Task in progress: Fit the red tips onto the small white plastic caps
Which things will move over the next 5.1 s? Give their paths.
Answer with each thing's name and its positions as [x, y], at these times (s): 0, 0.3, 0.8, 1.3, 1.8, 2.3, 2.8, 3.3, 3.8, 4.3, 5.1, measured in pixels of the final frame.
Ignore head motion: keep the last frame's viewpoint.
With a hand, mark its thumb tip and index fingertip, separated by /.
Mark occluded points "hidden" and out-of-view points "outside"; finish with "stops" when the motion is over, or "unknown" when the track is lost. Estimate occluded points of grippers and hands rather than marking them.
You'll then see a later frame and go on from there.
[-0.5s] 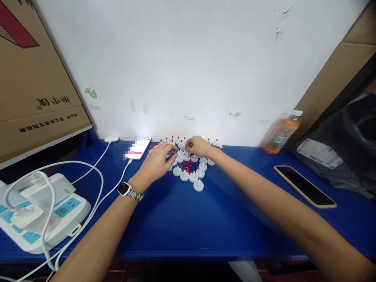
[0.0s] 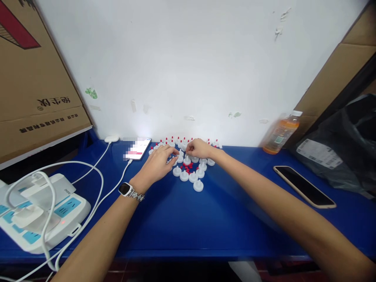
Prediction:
white plastic cap: hidden hidden [190, 148] [189, 147] [190, 154] [178, 148] [182, 153] [172, 154] hidden hidden hidden
white plastic cap: hidden hidden hidden hidden hidden hidden hidden [164, 155] [163, 154] [182, 153] [184, 156]
left hand: [178, 157]/[179, 157] [175, 156]/[178, 156] [171, 153]/[174, 153] [175, 155]/[177, 155] [194, 159]/[195, 151] [179, 151]/[179, 142] [185, 159]/[183, 150] [159, 153]/[161, 151] [158, 152]/[159, 148] [185, 156]/[186, 149] [186, 161]/[185, 151]
right hand: [189, 154]/[187, 155] [189, 153]/[185, 154] [192, 146]/[190, 147] [191, 143]/[191, 144] [195, 149]/[199, 156] [194, 157]/[198, 164] [187, 149]/[188, 151] [174, 151]/[174, 152] [165, 149]/[166, 149] [185, 148]/[193, 156] [188, 151]/[188, 152]

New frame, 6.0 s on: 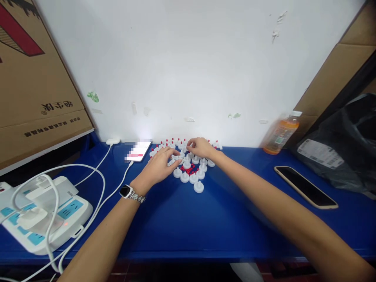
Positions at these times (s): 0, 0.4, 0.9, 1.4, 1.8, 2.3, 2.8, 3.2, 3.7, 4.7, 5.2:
white plastic cap: hidden [185, 146] [191, 152] [187, 156] [187, 156] [187, 154] [183, 153] [179, 155] [185, 147] hidden hidden
left hand: [182, 160]/[180, 158] [180, 158]/[179, 156] [192, 154]/[189, 149] [189, 158]/[190, 153] [191, 162]/[192, 153] [191, 159]/[193, 149] [180, 144]/[185, 157] [184, 158]/[182, 152] [179, 156]/[175, 150] [184, 156]/[182, 151] [190, 160]/[189, 152]
right hand: [187, 149]/[187, 148] [186, 144]/[186, 145] [190, 153]/[189, 157] [194, 150]/[197, 157] [192, 150]/[199, 162] [192, 146]/[198, 159] [197, 148]/[201, 159] [192, 155]/[195, 164] [187, 145]/[186, 145] [185, 146]/[188, 150] [192, 150]/[197, 161]

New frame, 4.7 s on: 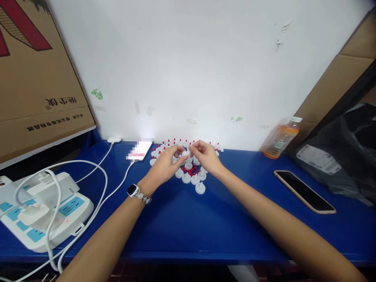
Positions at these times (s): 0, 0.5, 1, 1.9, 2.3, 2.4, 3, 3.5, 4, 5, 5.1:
white plastic cap: hidden hidden hidden hidden [164, 161] [162, 159] [187, 157] [184, 158] [176, 160] hidden hidden
left hand: [187, 156]/[186, 151] [193, 161]/[192, 153] [187, 160]/[186, 152] [165, 159]/[168, 159] [152, 156]/[155, 155] [155, 157]/[156, 154] [190, 163]/[188, 160] [185, 157]/[179, 172] [179, 162]/[176, 171] [150, 159]/[148, 164] [150, 159]/[148, 164]
right hand: [189, 146]/[191, 151] [195, 151]/[200, 162] [194, 154]/[193, 159] [176, 147]/[177, 147] [162, 158]/[166, 159] [162, 155]/[165, 157] [190, 151]/[194, 163] [188, 153]/[193, 167] [193, 163]/[194, 165] [161, 158]/[162, 155] [158, 155]/[159, 153]

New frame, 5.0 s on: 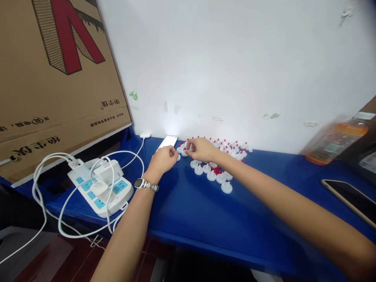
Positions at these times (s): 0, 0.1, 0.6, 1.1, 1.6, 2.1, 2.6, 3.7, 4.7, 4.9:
white plastic cap: [184, 153] [185, 153] [194, 153] [195, 148] [200, 155] [192, 157] hidden hidden hidden hidden
white plastic cap: hidden hidden hidden hidden hidden [180, 149] [181, 150] [199, 154] hidden hidden
left hand: [178, 153]/[176, 157] [178, 153]/[176, 158] [200, 157]/[198, 151] [204, 155]/[203, 147] [204, 159]/[200, 151] [175, 156]/[174, 152] [185, 155]/[181, 148] [206, 159]/[202, 146] [185, 155]/[185, 154] [189, 152]/[186, 145]
right hand: [188, 153]/[188, 151] [184, 150]/[185, 148] [197, 147]/[200, 151] [222, 146]/[229, 157] [204, 152]/[204, 153] [192, 154]/[190, 156] [185, 147]/[185, 148] [213, 157]/[211, 154] [187, 144]/[188, 143] [190, 140]/[190, 142]

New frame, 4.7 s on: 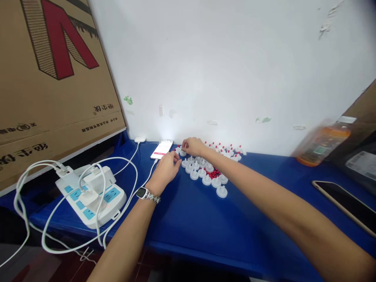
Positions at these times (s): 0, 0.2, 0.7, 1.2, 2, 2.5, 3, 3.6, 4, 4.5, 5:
white plastic cap: [183, 152] [183, 149] [198, 156] [199, 161] hidden hidden hidden hidden hidden hidden hidden
white plastic cap: hidden hidden hidden hidden [188, 149] [200, 159] [201, 158] [195, 146] [195, 153] hidden hidden
white plastic cap: hidden hidden hidden hidden hidden hidden hidden hidden hidden [194, 144] [211, 159]
left hand: [180, 160]/[180, 159] [184, 157]/[181, 150] [200, 160]/[200, 152] [201, 165]/[198, 148] [187, 160]/[183, 155] [204, 162]/[204, 155] [205, 163]/[203, 155] [196, 156]/[185, 144] [192, 156]/[183, 147] [192, 156]/[187, 146] [213, 168]/[215, 159]
right hand: [182, 148]/[184, 148] [185, 145]/[185, 146] [214, 146]/[221, 158] [203, 158]/[201, 158] [187, 146]/[188, 145] [203, 153]/[210, 162] [218, 158]/[221, 162] [198, 144]/[197, 146] [193, 146]/[193, 148] [195, 140]/[195, 142] [215, 154]/[219, 165]

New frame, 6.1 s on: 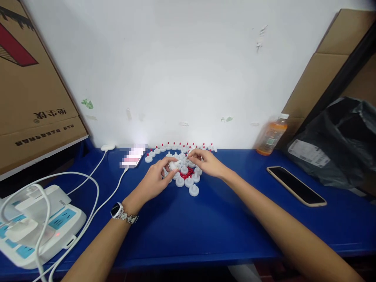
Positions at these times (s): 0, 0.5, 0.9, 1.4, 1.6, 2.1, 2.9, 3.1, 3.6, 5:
white plastic cap: [173, 165] [165, 147] [163, 158] hidden hidden hidden hidden hidden hidden hidden
white plastic cap: hidden hidden [156, 152] [155, 152] [155, 158] [177, 164] [158, 161] [152, 151] [161, 158] hidden
left hand: [178, 170]/[178, 162] [160, 161]/[158, 159] [154, 163]/[153, 162] [149, 163]/[148, 162] [158, 162]/[153, 155] [179, 170]/[182, 162] [165, 164]/[161, 153] [154, 158]/[148, 150] [141, 169]/[142, 172] [169, 166]/[170, 157]
right hand: [189, 160]/[187, 162] [168, 146]/[166, 147] [163, 156]/[163, 157] [156, 149]/[155, 149] [158, 153]/[157, 153] [181, 156]/[188, 167] [162, 159]/[163, 158] [156, 148]/[158, 149] [157, 153]/[157, 153] [188, 148]/[194, 160]

